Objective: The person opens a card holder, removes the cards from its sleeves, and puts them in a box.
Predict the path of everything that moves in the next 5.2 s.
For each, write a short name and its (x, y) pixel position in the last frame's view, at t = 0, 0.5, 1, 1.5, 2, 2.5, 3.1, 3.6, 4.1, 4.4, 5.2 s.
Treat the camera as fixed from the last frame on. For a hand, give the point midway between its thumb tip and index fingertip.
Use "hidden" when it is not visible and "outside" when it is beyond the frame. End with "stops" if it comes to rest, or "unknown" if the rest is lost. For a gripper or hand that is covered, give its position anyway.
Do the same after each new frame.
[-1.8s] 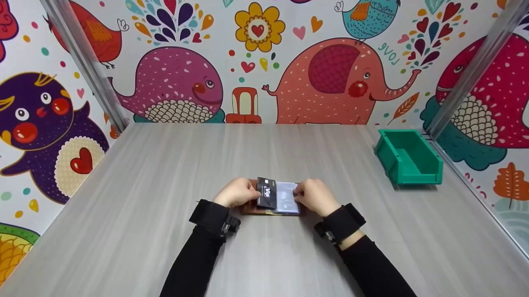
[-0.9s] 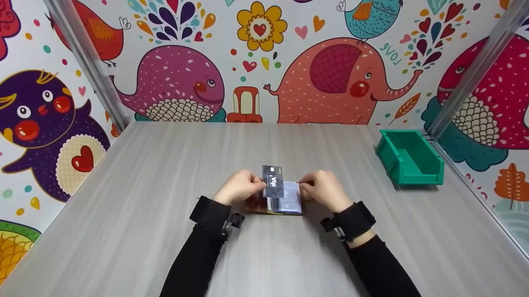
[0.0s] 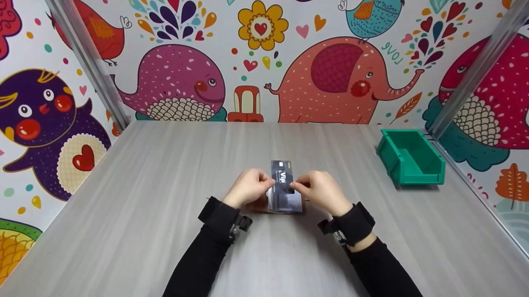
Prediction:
black VIP card: (283, 177) (286, 177) (287, 178) (287, 177) (294, 173) (309, 168) (332, 164) (353, 163) (372, 159) (388, 156) (416, 151)
left hand: (270, 189) (274, 190) (276, 191) (276, 190) (263, 185) (250, 191) stops
right hand: (293, 192) (295, 193) (297, 192) (297, 191) (305, 186) (320, 181) (342, 177) (362, 176) (380, 172) (396, 170) (426, 164)

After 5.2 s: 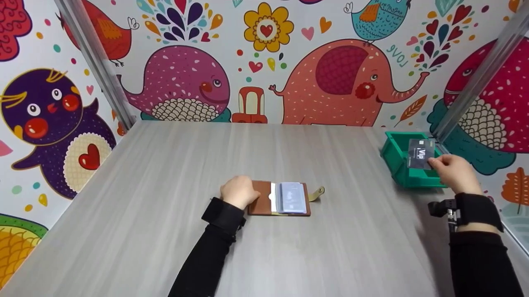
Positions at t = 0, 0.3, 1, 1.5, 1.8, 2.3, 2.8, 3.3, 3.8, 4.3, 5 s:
black VIP card: (421, 153) (427, 154) (425, 156) (413, 170) stops
right hand: (431, 167) (437, 167) (436, 168) (433, 166) (432, 166) (422, 162) (406, 161) (378, 165) (342, 174) (321, 182) (304, 186)

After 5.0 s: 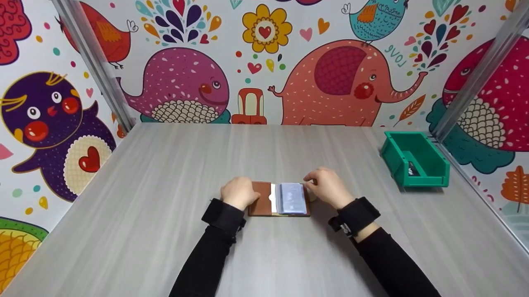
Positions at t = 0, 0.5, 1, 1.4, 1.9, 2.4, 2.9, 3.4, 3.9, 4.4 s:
right hand: (304, 187) (299, 189) (299, 190) (299, 191) (299, 193) (297, 195) (298, 198) stops

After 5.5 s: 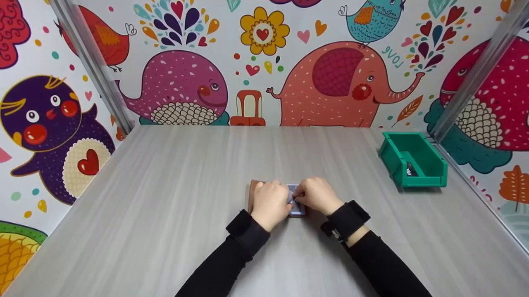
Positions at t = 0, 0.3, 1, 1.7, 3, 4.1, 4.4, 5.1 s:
left hand: (286, 206) (284, 206) (282, 204) (276, 198) (254, 202) stops

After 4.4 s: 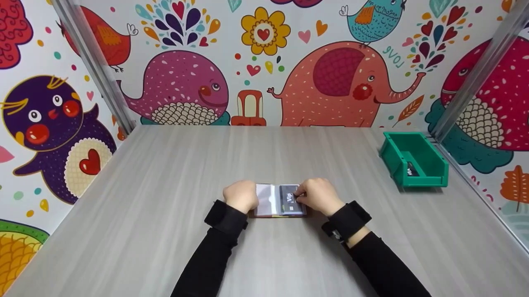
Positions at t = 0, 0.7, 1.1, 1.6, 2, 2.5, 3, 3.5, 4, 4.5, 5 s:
left hand: (252, 204) (253, 203) (253, 203) (253, 203) (253, 203) (258, 200) (271, 200) (274, 204) (274, 205) (275, 206) (279, 205)

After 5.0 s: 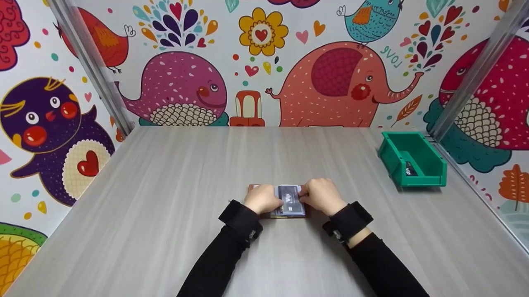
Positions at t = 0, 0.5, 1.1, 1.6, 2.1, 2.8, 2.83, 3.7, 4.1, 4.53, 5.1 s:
black VIP card: (289, 200) (288, 199) (288, 199) (286, 199) (286, 199) (286, 199) (286, 199) (286, 199) (286, 199) (283, 198) (278, 198)

